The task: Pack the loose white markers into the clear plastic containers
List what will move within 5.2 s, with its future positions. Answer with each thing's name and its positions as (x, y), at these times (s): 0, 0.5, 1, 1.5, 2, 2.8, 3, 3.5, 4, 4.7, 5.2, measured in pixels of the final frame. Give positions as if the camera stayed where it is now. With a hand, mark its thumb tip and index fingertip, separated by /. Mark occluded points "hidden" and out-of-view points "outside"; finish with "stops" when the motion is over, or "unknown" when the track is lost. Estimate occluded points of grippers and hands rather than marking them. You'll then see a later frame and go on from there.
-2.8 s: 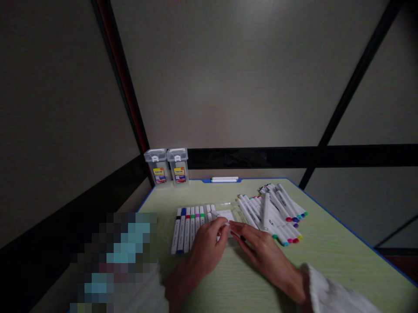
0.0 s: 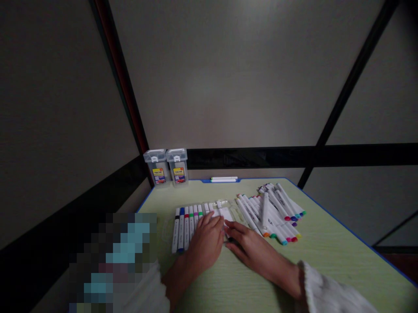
left hand: (222, 231)/(227, 219) (221, 230)/(227, 218) (218, 232)/(227, 217) (215, 227)/(224, 216) (213, 228)/(224, 220) (222, 240)/(224, 221) (220, 254)/(221, 221) (219, 253)/(227, 228) (220, 252)/(228, 237) stops
right hand: (228, 244)/(221, 233) (230, 244)/(220, 236) (229, 244)/(218, 236) (229, 247)/(216, 236) (229, 247)/(218, 238) (226, 245)/(218, 243) (226, 245)/(219, 245) (227, 244)/(221, 249) stops

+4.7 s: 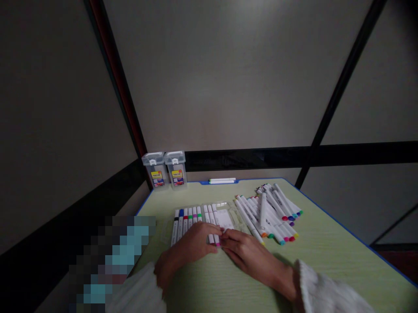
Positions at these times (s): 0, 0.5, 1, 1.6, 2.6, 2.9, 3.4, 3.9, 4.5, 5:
left hand: (217, 251)/(226, 236) (217, 253)/(226, 236) (216, 250)/(225, 237) (216, 211)/(216, 198) (219, 188)/(215, 177) (220, 190)/(215, 179) (221, 190)/(213, 179) (220, 189)/(214, 178) (219, 189)/(219, 189) (211, 187)/(212, 188)

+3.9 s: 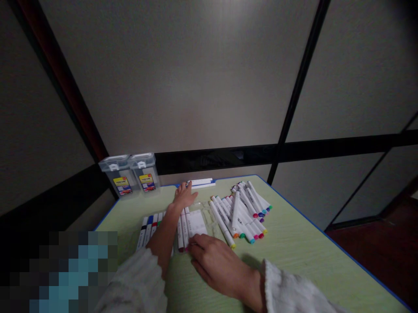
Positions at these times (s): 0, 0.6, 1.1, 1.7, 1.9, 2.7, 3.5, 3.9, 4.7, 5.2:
clear plastic marker tray: (177, 230) (177, 230) (177, 230) (177, 230) (177, 230) (177, 230) (177, 230) (176, 236) (173, 244) (173, 244)
white marker with black end: (189, 228) (189, 228) (189, 228) (189, 228) (189, 228) (189, 228) (189, 228) (188, 234) (185, 248) (187, 249)
white marker with lime green end: (203, 186) (204, 190) (196, 184) (182, 207) (179, 212) (179, 216) (181, 220) (187, 223) stops
left hand: (196, 192)/(191, 181) (195, 192)/(195, 192) (186, 191)/(187, 192) (185, 219)/(184, 223) (186, 225)/(183, 228) (188, 232)/(185, 231) (193, 238)/(185, 235) (195, 244)/(186, 237) (192, 239)/(184, 229) (193, 240)/(187, 230)
right hand: (195, 260)/(188, 256) (194, 262)/(188, 257) (195, 262)/(187, 256) (195, 264)/(189, 260) (195, 264)/(189, 260) (195, 267)/(187, 265) (194, 264)/(187, 266) (195, 262)/(186, 265) (201, 281)/(179, 291) (199, 262)/(192, 265)

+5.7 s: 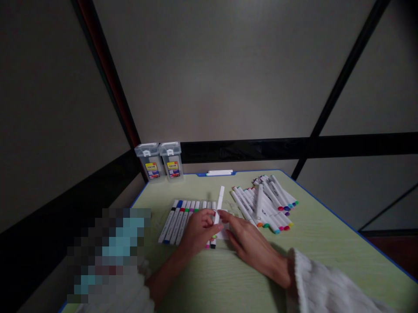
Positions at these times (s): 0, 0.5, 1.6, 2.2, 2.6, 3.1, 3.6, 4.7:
white marker with lime green end: (218, 211) (224, 216) (220, 225) stops
left hand: (223, 226)/(217, 217) (223, 234)/(219, 229) (223, 232)/(222, 222) (222, 235)/(224, 226) (211, 225)/(215, 214) (214, 251)/(218, 218) (213, 259)/(217, 219) (208, 261)/(215, 224)
right hand: (232, 234)/(217, 214) (231, 237)/(215, 223) (227, 235)/(217, 237) (226, 237)/(216, 236) (225, 236)/(216, 235) (226, 236)/(218, 235) (224, 237)/(220, 237) (219, 255)/(217, 236)

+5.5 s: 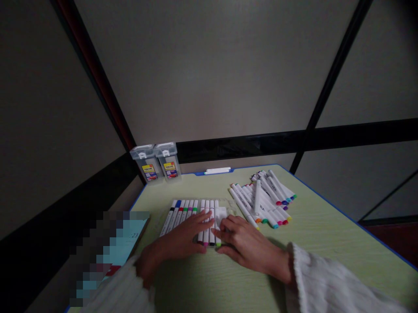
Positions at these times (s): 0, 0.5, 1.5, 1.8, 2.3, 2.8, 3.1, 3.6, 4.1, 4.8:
left hand: (209, 253)/(215, 222) (209, 253)/(216, 224) (203, 251)/(216, 222) (208, 247)/(214, 224) (194, 189)/(198, 187) (198, 170)/(200, 171) (199, 168)/(203, 168) (201, 171)/(204, 166) (211, 178)/(209, 170) (213, 176)/(211, 170)

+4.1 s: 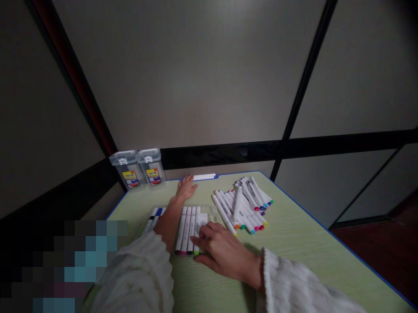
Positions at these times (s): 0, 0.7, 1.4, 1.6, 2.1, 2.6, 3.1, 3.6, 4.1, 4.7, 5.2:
white marker: (204, 176) (204, 175) (204, 176) (204, 175) (203, 178) (204, 179) (207, 181) (197, 193) (192, 201) (190, 198) (188, 190)
white marker: (202, 178) (202, 178) (202, 178) (202, 178) (209, 180) (210, 181) (210, 181) (201, 192) (200, 199) stops
left hand: (196, 185)/(195, 177) (199, 183)/(197, 177) (198, 183)/(196, 177) (198, 183)/(196, 176) (198, 182)/(196, 179) (199, 183)/(198, 183) (202, 184)/(201, 184) (189, 196)/(188, 198) (179, 205)/(183, 208) (181, 204)/(181, 205) (180, 200)/(181, 200)
right hand: (196, 261)/(192, 243) (197, 255)/(193, 240) (198, 253)/(193, 239) (197, 254)/(193, 238) (197, 254)/(193, 239) (197, 253)/(193, 238) (197, 254)/(193, 239) (198, 255)/(194, 240) (200, 266)/(193, 251) stops

